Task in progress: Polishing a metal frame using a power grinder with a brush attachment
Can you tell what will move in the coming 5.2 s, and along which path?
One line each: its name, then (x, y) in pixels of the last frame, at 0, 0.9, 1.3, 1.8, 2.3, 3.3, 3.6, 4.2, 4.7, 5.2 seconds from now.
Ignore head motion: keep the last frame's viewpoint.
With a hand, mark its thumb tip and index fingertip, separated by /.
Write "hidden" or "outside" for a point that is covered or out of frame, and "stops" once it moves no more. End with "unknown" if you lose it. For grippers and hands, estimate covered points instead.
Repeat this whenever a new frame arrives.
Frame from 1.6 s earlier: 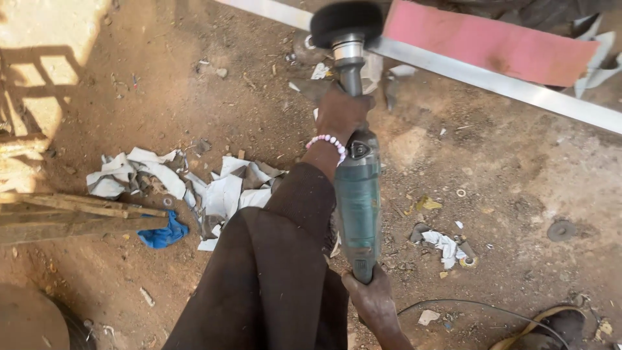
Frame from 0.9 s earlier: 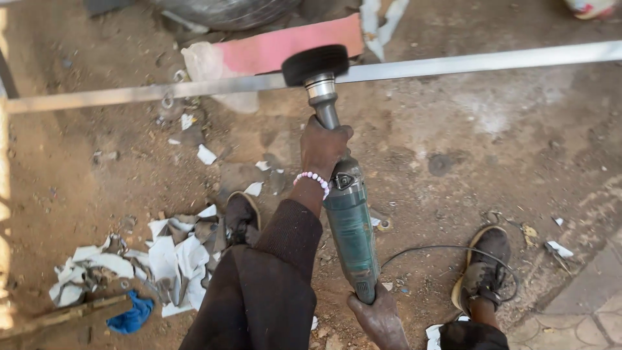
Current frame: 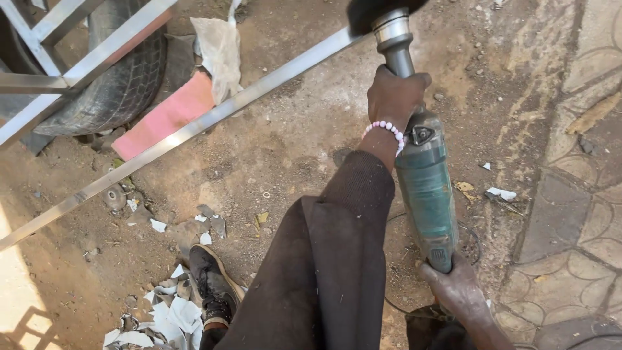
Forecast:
teal power grinder with brush wheel: (419, 139) (145, 250) (140, 251) (305, 193) (411, 144) (117, 259) (118, 259) (297, 185) (411, 134) (233, 218)
left hand: (424, 82)/(401, 77) (117, 217)/(114, 216) (113, 216)/(110, 219) (287, 142)/(278, 137) (419, 85)/(398, 80) (90, 233)/(88, 230) (91, 231)/(91, 230) (275, 136)/(267, 133) (416, 71)/(395, 67) (193, 176)/(192, 173)
right hand: (419, 265)/(425, 266) (213, 323)/(222, 308) (207, 319)/(220, 305) (349, 293)/(363, 284) (422, 265)/(427, 262) (187, 321)/(197, 304) (181, 324)/(196, 307) (338, 289)/(352, 282) (411, 258)/(420, 252) (283, 307)/(300, 299)

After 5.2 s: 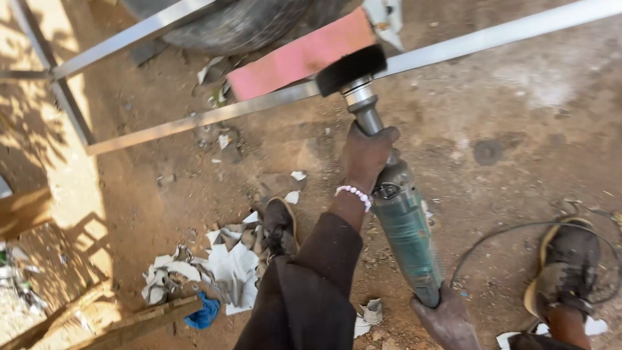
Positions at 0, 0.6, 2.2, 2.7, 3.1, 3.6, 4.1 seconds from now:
teal power grinder with brush wheel: (393, 191) (216, 196) hidden hidden hidden (351, 261) (371, 265)
small green polishing compound block: hidden hidden outside outside outside outside (588, 4)
left hand: (395, 132)/(380, 129) (202, 156)/(193, 159) unknown
right hand: (413, 299)/(424, 295) (275, 269)/(288, 252) outside outside outside outside (569, 14)/(574, 13)

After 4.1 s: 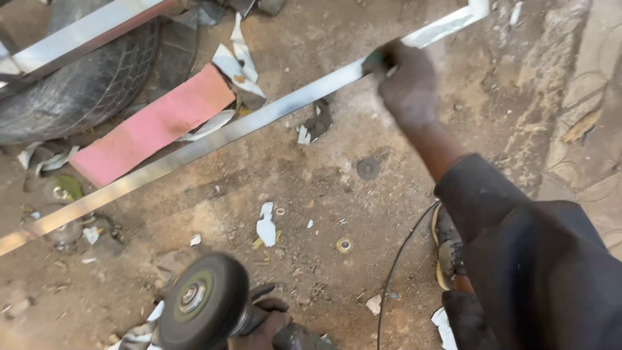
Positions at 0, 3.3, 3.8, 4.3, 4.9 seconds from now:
teal power grinder with brush wheel: (287, 338) hidden hidden outside outside
small green polishing compound block: (376, 62) (178, 161) (127, 180) (62, 201) outside
right hand: (367, 71)/(370, 69) (179, 171)/(196, 168) (118, 193)/(141, 191) (42, 225)/(61, 212) outside

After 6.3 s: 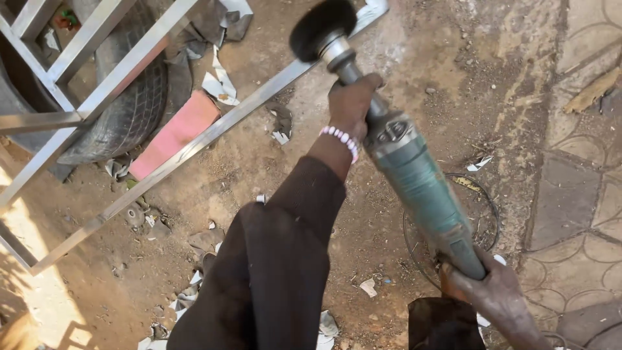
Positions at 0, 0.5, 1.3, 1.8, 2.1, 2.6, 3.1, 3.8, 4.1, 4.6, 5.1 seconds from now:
teal power grinder with brush wheel: (394, 139) (407, 134) (353, 165) (398, 141) (289, 198) (315, 190) (264, 221) (421, 129) (404, 136) (217, 240) (223, 226)
left hand: (383, 81)/(368, 82) (402, 66)/(383, 68) (347, 105)/(331, 106) (379, 82)/(367, 82) (270, 146)/(258, 140) (281, 142)/(274, 138) (238, 177)/(226, 171) (411, 73)/(391, 72) (390, 83)/(375, 82) (192, 201)/(182, 199) (184, 197)/(183, 192)
right hand: (445, 272)/(456, 253) (461, 261)/(466, 252) (432, 277)/(437, 263) (438, 266)/(447, 261) (359, 294)/(367, 278) (369, 290)/(383, 274) (340, 302)/(346, 287) (454, 258)/(472, 235) (435, 262)/(445, 248) (284, 316)/(291, 303) (277, 321)/(296, 313)

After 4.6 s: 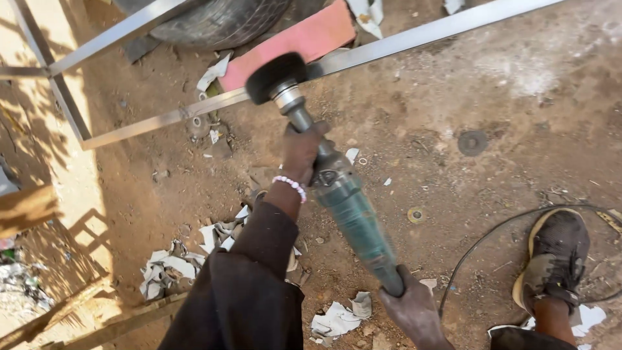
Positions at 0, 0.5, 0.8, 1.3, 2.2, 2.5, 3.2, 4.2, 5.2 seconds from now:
teal power grinder with brush wheel: (334, 181) (347, 168) (325, 185) (257, 190) (221, 195) (246, 199) (233, 192) (273, 188) (259, 198)
left hand: (333, 125)/(315, 119) (333, 117)/(322, 111) (305, 129)/(298, 125) (241, 143)/(234, 142) (195, 156)/(178, 158) (224, 155)/(225, 146) (223, 153)/(220, 145) (269, 137)/(263, 131) (248, 155)/(241, 149)
right hand: (382, 290)/(387, 278) (367, 292)/(384, 290) (351, 294)/(367, 290) (309, 288)/(319, 275) (274, 280)/(287, 269) (267, 298)/(286, 290) (252, 307)/(271, 289) (291, 304)/(308, 290) (274, 309)/(289, 297)

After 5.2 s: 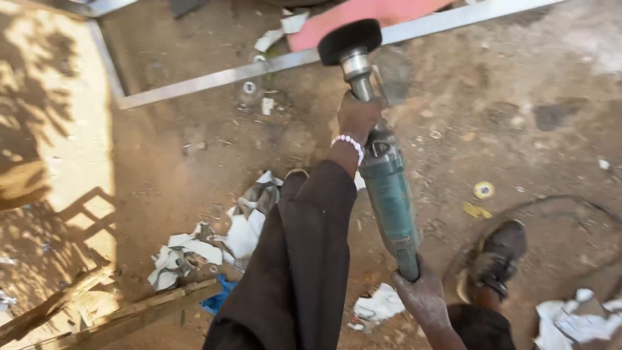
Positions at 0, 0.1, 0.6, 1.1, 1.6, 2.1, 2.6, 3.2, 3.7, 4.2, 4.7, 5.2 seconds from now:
teal power grinder with brush wheel: (380, 153) (342, 159) (282, 162) (292, 164) (306, 167) (280, 180) (285, 164) (291, 155) (301, 153) (299, 155) (266, 156) (348, 160)
left hand: (383, 102)/(365, 98) (348, 109)/(334, 104) (279, 118)/(267, 113) (290, 116)/(278, 113) (303, 121)/(294, 114) (273, 132)/(263, 128) (276, 121)/(269, 115) (284, 109)/(275, 104) (295, 108)/(283, 100) (294, 109)/(284, 102) (258, 114)/(250, 110) (340, 108)/(330, 100)
right hand: (390, 272)/(397, 262) (366, 269)/(377, 254) (312, 269)/(326, 252) (322, 269)/(331, 254) (335, 270)/(339, 257) (322, 276)/(329, 269) (302, 268)/(308, 262) (303, 262)/(311, 252) (314, 263)/(323, 250) (317, 260)/(328, 248) (300, 252)/(307, 242) (355, 264)/(362, 260)

